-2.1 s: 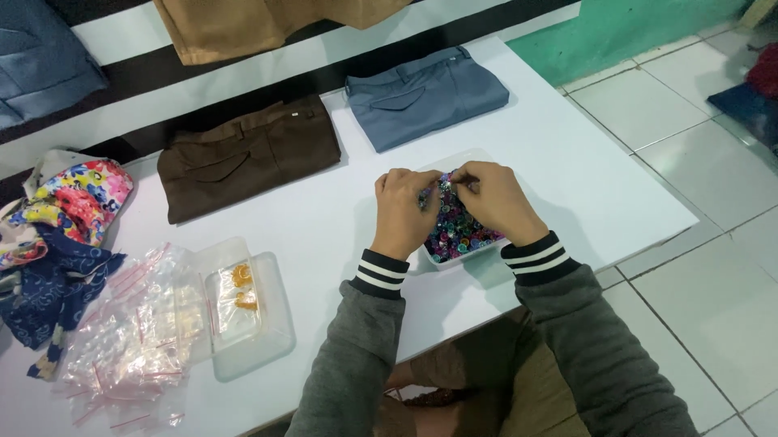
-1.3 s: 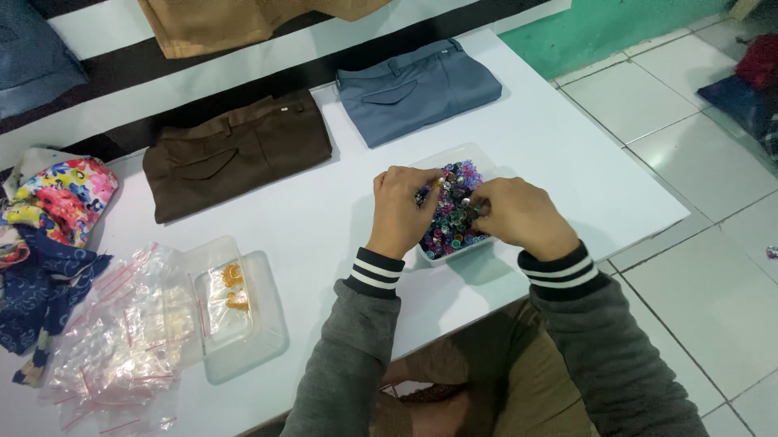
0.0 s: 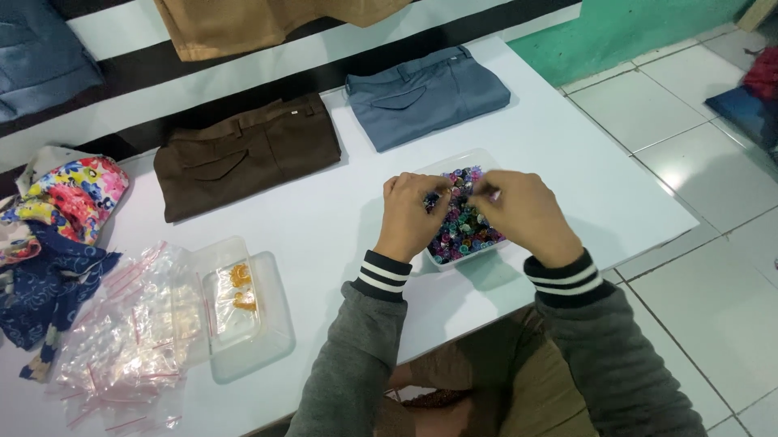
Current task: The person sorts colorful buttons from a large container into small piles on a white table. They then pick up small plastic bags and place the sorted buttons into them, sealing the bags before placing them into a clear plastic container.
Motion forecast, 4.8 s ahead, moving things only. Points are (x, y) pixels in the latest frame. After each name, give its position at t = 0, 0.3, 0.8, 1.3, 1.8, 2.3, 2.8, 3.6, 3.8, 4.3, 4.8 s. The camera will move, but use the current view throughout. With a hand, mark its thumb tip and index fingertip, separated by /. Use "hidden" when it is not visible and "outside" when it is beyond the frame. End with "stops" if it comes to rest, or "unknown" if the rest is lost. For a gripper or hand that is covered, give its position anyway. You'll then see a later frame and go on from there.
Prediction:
orange translucent button: (447, 186) (449, 189) (447, 193) (390, 197) (368, 212) (349, 224) (333, 235) stops
orange translucent button: hidden hidden (456, 190) hidden hidden hidden (339, 230) stops
left hand: (446, 198)/(452, 186) (446, 199)/(450, 189) (445, 200)/(451, 190) (387, 202)/(391, 193) (329, 239)/(329, 233) (329, 239)/(326, 229) (351, 267)/(320, 251) (453, 244)/(456, 223) (466, 207)/(468, 197) (459, 205)/(464, 196) (458, 201)/(464, 194)
right hand: (475, 200)/(473, 194) (472, 240)/(473, 233) (454, 201)/(451, 186) (416, 208)/(408, 200) (347, 232)/(336, 225) (344, 234)/(333, 210) (358, 252)/(354, 225) (483, 222)/(481, 206) (487, 210)/(477, 200) (489, 202)/(481, 203) (493, 206)/(482, 203)

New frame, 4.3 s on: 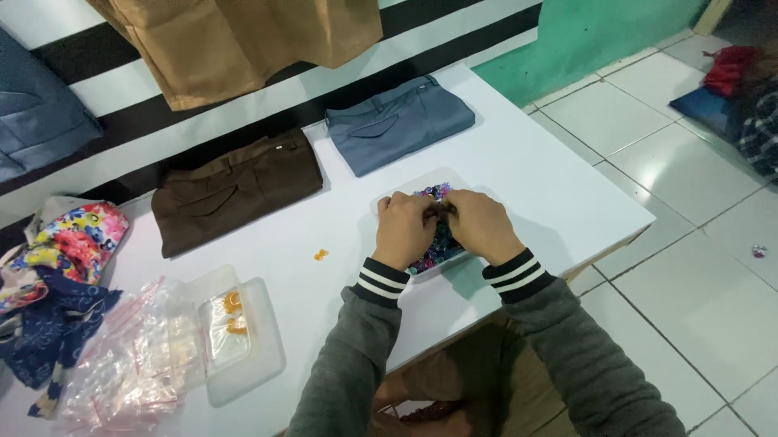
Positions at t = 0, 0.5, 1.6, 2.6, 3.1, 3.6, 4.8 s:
left hand: (429, 220)/(433, 211) (428, 216)/(433, 209) (431, 216)/(433, 206) (423, 200)/(421, 197) (337, 258)/(337, 263) (317, 272)/(314, 271) (319, 269)/(314, 263)
right hand: (454, 215)/(447, 216) (458, 218)/(449, 216) (442, 210)/(435, 205) (437, 217)/(435, 212) (439, 210)/(437, 204) (325, 267)/(322, 265) (329, 266)/(326, 254)

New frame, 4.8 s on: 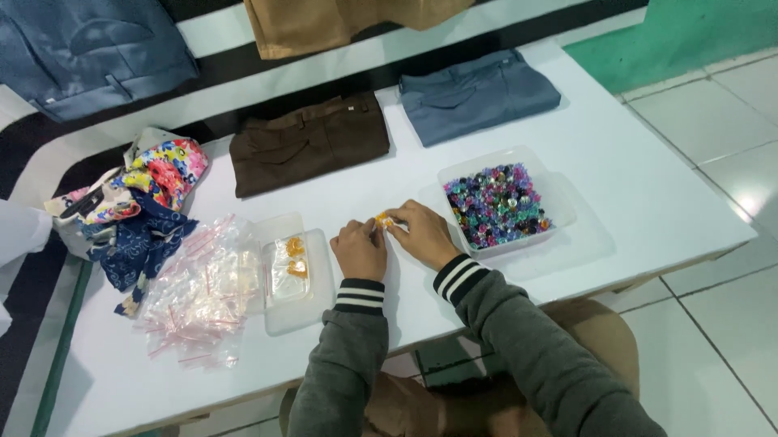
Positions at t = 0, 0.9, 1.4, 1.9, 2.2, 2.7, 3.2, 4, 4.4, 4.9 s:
left hand: (377, 229)/(372, 223) (380, 229)/(370, 213) (413, 209)/(424, 194) (453, 194)/(461, 194) (454, 197)/(463, 195) (452, 198)/(461, 195) (453, 196)/(462, 195) (478, 196)/(478, 179) (472, 192)/(474, 182) (468, 194)/(470, 185)
right hand: (390, 227)/(387, 216) (402, 238)/(397, 215) (479, 219)/(472, 200) (488, 192)/(486, 190) (495, 186)/(490, 181) (495, 194)/(489, 186) (500, 184)/(496, 185) (477, 171)/(475, 192) (484, 179)/(486, 190) (494, 201)/(494, 197)

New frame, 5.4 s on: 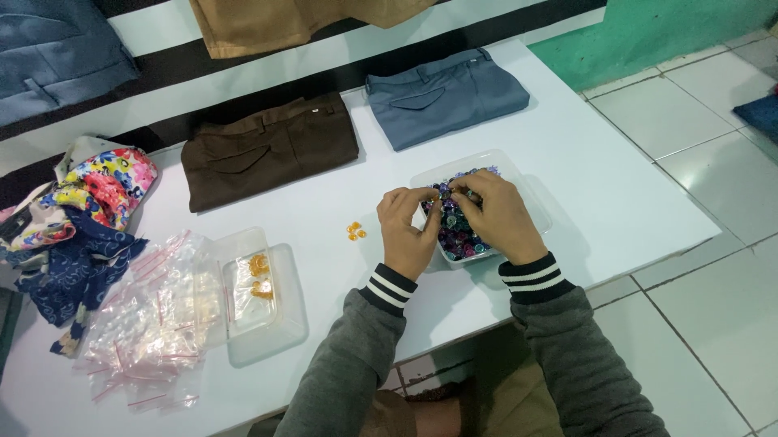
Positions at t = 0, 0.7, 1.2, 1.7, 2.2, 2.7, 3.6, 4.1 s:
orange translucent button: (435, 198) (371, 244) (355, 243) (352, 246) (354, 245) (354, 245) (354, 245) hidden
left hand: (438, 201)/(440, 193) (377, 250)/(376, 240) (355, 251)/(352, 245) (350, 255)/(342, 246) (354, 259)/(346, 253) (353, 261)/(346, 254) (348, 252)/(343, 242) (395, 234)/(399, 220)
right hand: (456, 193)/(449, 187) (424, 224)/(418, 216) (366, 244)/(361, 238) (361, 252)/(360, 239) (358, 255)/(363, 247) (358, 255)/(365, 247) (368, 246)/(366, 241) (445, 256)/(439, 247)

